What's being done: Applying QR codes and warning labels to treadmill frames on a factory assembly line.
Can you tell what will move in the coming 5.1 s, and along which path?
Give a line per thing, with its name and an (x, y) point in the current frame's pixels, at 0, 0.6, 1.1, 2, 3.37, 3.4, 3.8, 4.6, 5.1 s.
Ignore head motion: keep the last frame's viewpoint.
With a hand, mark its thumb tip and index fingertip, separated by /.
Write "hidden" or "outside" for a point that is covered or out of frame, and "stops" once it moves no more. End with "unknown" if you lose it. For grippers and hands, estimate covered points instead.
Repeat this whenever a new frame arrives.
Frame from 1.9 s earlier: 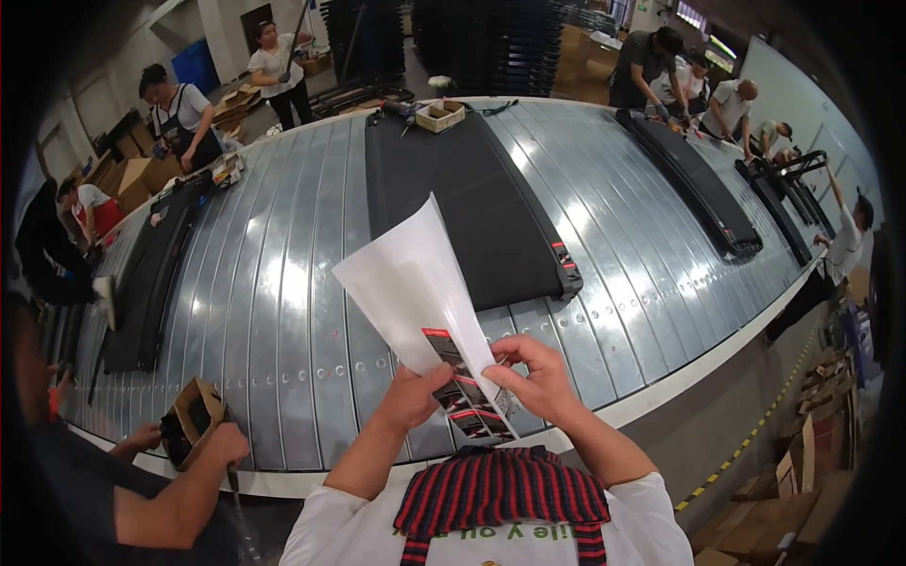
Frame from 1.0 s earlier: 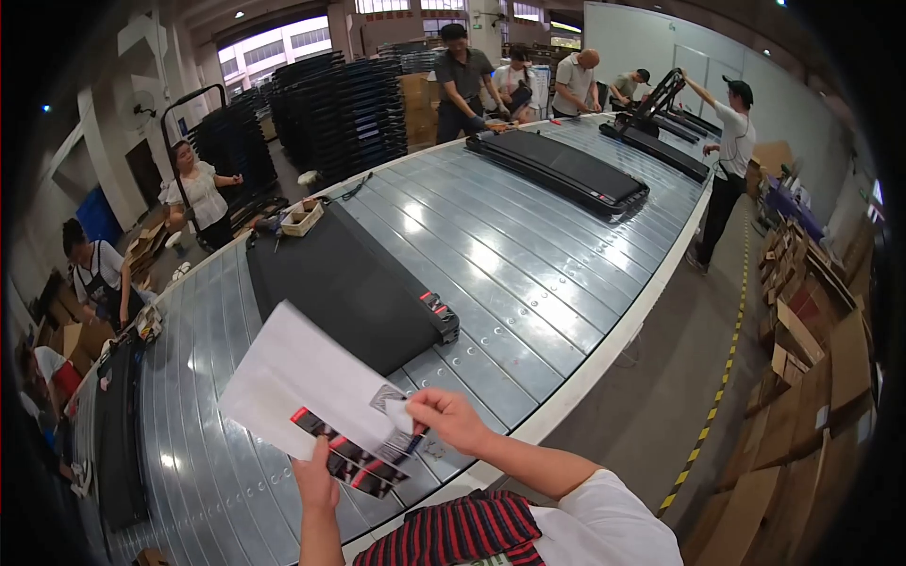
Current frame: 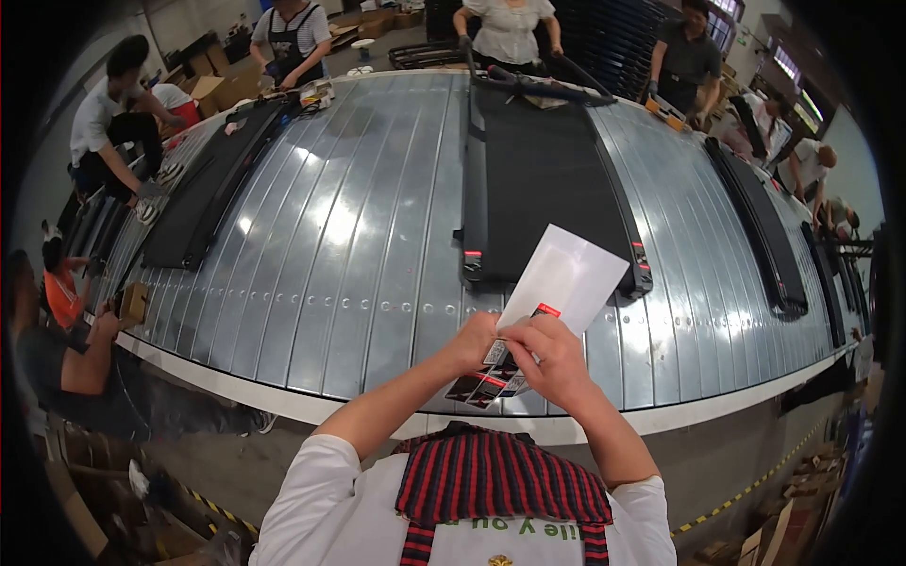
white sticker backing sheets: (545, 308) (473, 331) (456, 334) (471, 308) stops
QR code sticker: (497, 350) (469, 303) (513, 241) (478, 245) stops
left hand: (520, 350)/(517, 336) (461, 340)/(458, 340) (439, 323)/(439, 325) (458, 294)/(461, 292) (458, 285)/(458, 285) stops
right hand: (517, 344)/(515, 335) (490, 322)/(494, 319) (524, 271)/(525, 265) (489, 253)/(489, 257) stops

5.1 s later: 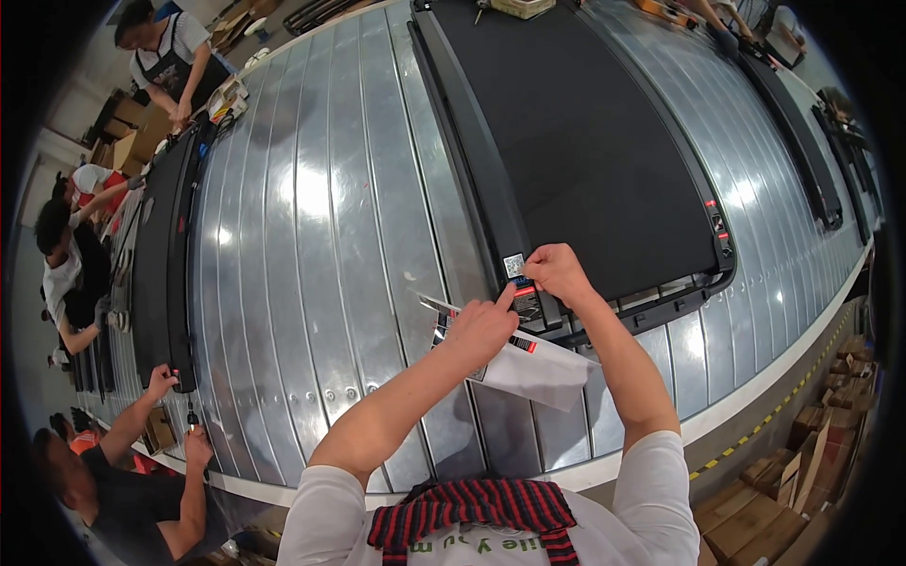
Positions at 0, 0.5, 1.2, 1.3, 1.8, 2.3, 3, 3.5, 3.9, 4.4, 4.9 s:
white sticker backing sheets: (518, 362) (491, 401) (405, 422) (410, 442) (464, 504) (570, 523) (543, 516) (482, 512) (474, 505) (483, 508) (461, 499)
QR code sticker: (517, 269) (545, 280) (565, 314) stops
red and black warning label: hidden hidden (375, 429) (376, 446) (448, 512) (573, 533) (544, 530) (488, 526) (478, 519) (487, 522) (474, 518)
QR code sticker: hidden hidden (467, 469) (471, 489) hidden hidden hidden hidden hidden hidden hidden
left hand: (501, 331)/(499, 330) (451, 378)/(451, 374) (372, 456)/(371, 432) (377, 467)/(377, 442) (434, 528)/(435, 500) (554, 549)/(554, 526) (425, 521)/(425, 512) (384, 517)/(386, 508) (372, 513)/(375, 505) (373, 505)/(376, 498) (365, 532)/(370, 526)
right hand: (528, 270)/(530, 271) (513, 295)/(519, 278) (460, 436)/(443, 418) (485, 464)/(449, 446) (480, 550)/(487, 512) (570, 560)/(585, 521) (543, 549)/(547, 519) (492, 545)/(494, 515) (482, 541)/(490, 506) (485, 545)/(494, 507) (475, 536)/(477, 515)

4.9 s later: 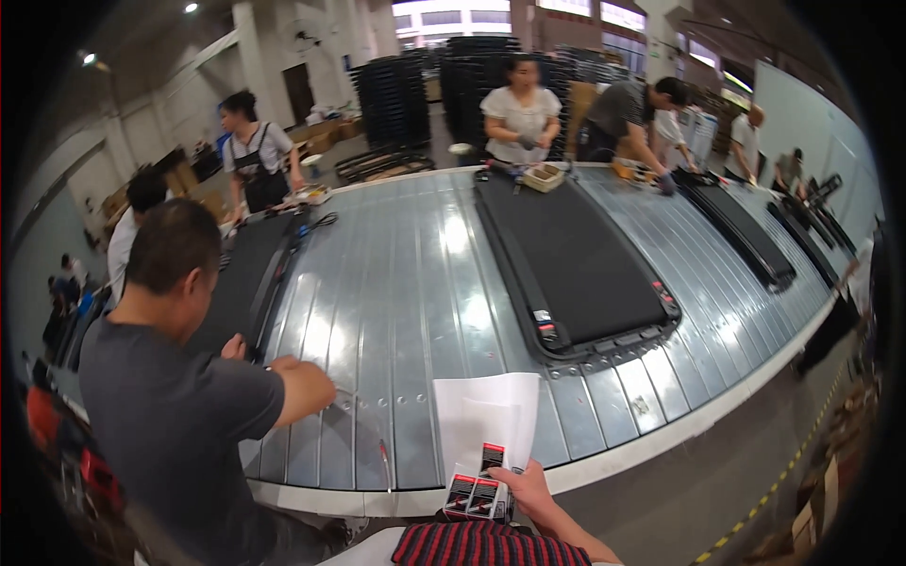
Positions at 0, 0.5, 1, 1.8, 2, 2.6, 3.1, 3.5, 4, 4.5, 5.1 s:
white sticker backing sheets: (484, 436) (482, 432) (439, 415) (448, 380) (418, 377) (406, 392) (374, 381) (347, 393) (344, 367) (381, 377) (371, 393)
red and black warning label: (493, 457) (489, 451) (450, 425) (444, 403) (425, 394) (421, 408) (398, 387) (372, 399) (355, 404) (339, 409) (330, 427)
QR code sticker: hidden hidden hidden (507, 409) (474, 390) hidden hidden hidden hidden hidden hidden
left hand: (370, 540)/(375, 541) (395, 496)/(390, 480) (429, 450)/(433, 443) (432, 411)/(427, 401) (414, 402)/(410, 395) (392, 400)/(400, 402) (381, 388)/(391, 384) (351, 390)/(357, 385) (336, 375)/(340, 368) (359, 401)/(358, 399) (354, 414)/(352, 408)
right hand: (493, 472)/(494, 460) (486, 463)/(489, 445) (453, 439)/(457, 425) (501, 383)/(491, 395) (492, 369)/(493, 364) (419, 372)/(427, 351) (394, 390)/(399, 377) (369, 402)/(374, 394) (380, 389)/(381, 387) (348, 423)/(349, 413) (347, 424)/(349, 421)

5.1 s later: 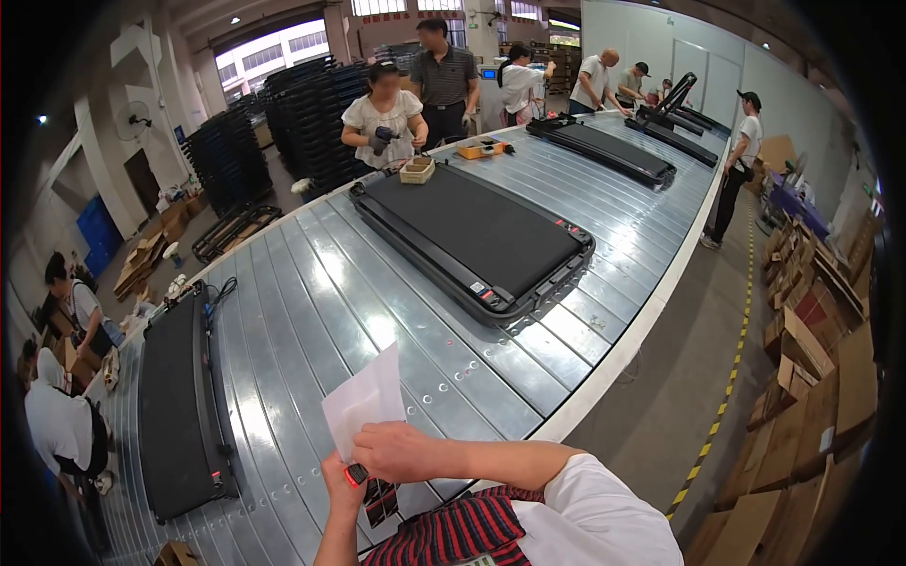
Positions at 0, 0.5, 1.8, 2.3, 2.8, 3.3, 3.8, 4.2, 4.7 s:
white sticker backing sheets: (367, 424) (360, 464) (415, 464) (440, 455) outside outside outside outside outside
red and black warning label: (355, 474) (405, 344) (441, 382) (477, 357) (335, 531) outside outside outside (206, 521)
left hand: (363, 453)/(358, 449) (341, 489)/(331, 472) (393, 488)/(386, 479) (420, 481)/(415, 478) outside outside outside outside outside
right hand: (369, 462)/(371, 458) (404, 425)/(414, 361) (453, 439)/(448, 400) (483, 418)/(483, 371) outside/(346, 541) outside outside outside (223, 548)/(215, 533)

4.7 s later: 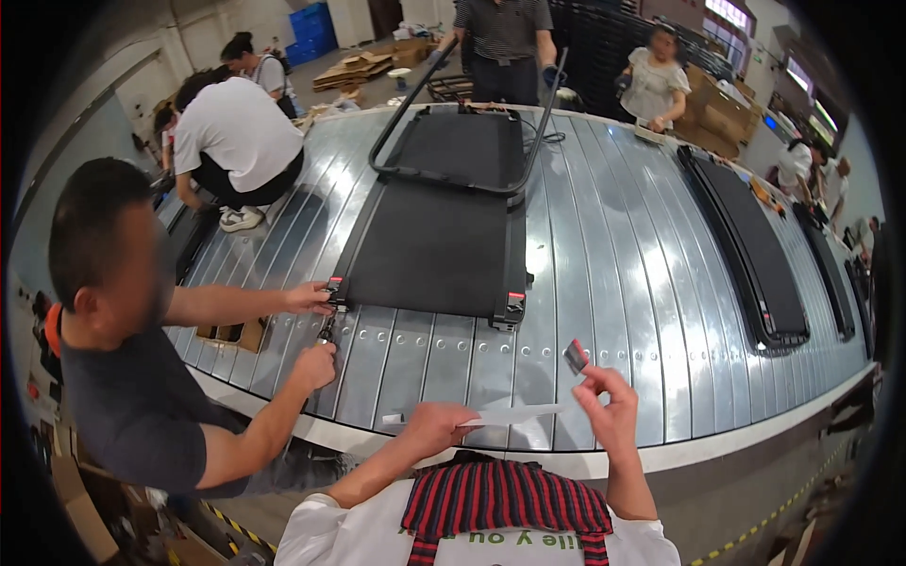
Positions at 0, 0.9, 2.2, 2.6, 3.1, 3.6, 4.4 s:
white sticker backing sheets: (488, 416) (480, 351) (480, 333) stops
red and black warning label: (576, 357) (521, 276) hidden (518, 271) stops
left hand: (475, 428)/(478, 420) (480, 345)/(478, 341) (488, 321)/(488, 319) stops
right hand: (574, 397)/(582, 375) (530, 289)/(531, 293) unknown

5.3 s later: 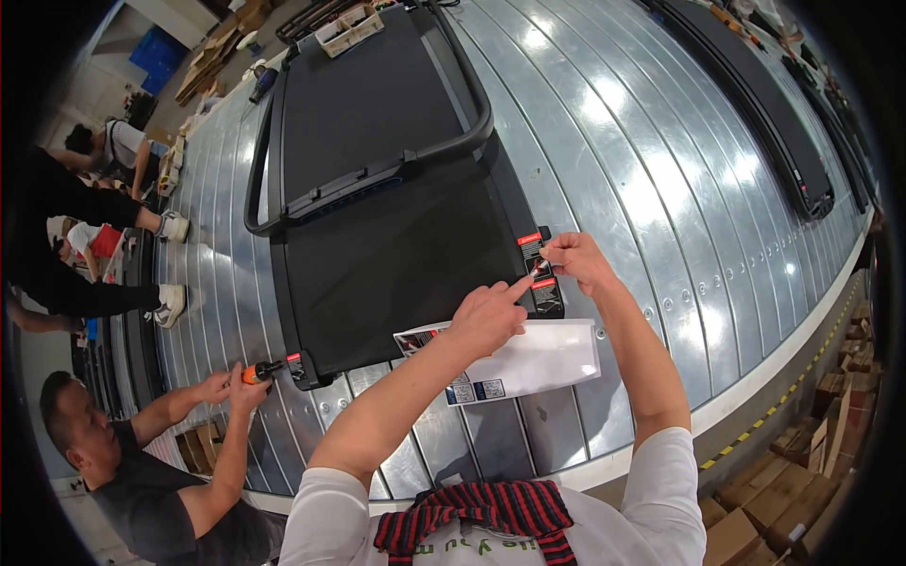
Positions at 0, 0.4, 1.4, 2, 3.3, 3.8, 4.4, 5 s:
white sticker backing sheets: (505, 361) (505, 359) (499, 387) (303, 438) (236, 508) (224, 505) (209, 430) (254, 441)
QR code sticker: hidden hidden hidden (385, 471) hidden hidden (266, 489) (252, 475)
left hand: (516, 334)/(510, 328) (518, 331)/(509, 324) (475, 379)/(478, 370) (285, 456)/(288, 427) (280, 559)/(268, 512) (262, 553)/(258, 513) (224, 470)/(222, 441) (261, 460)/(271, 452)
right hand: (543, 250)/(546, 255) (544, 249)/(546, 254) (524, 238)/(559, 209) (369, 457)/(363, 445) (291, 529)/(283, 514) (274, 542)/(267, 531) (275, 499)/(274, 495) (251, 491)/(242, 487)

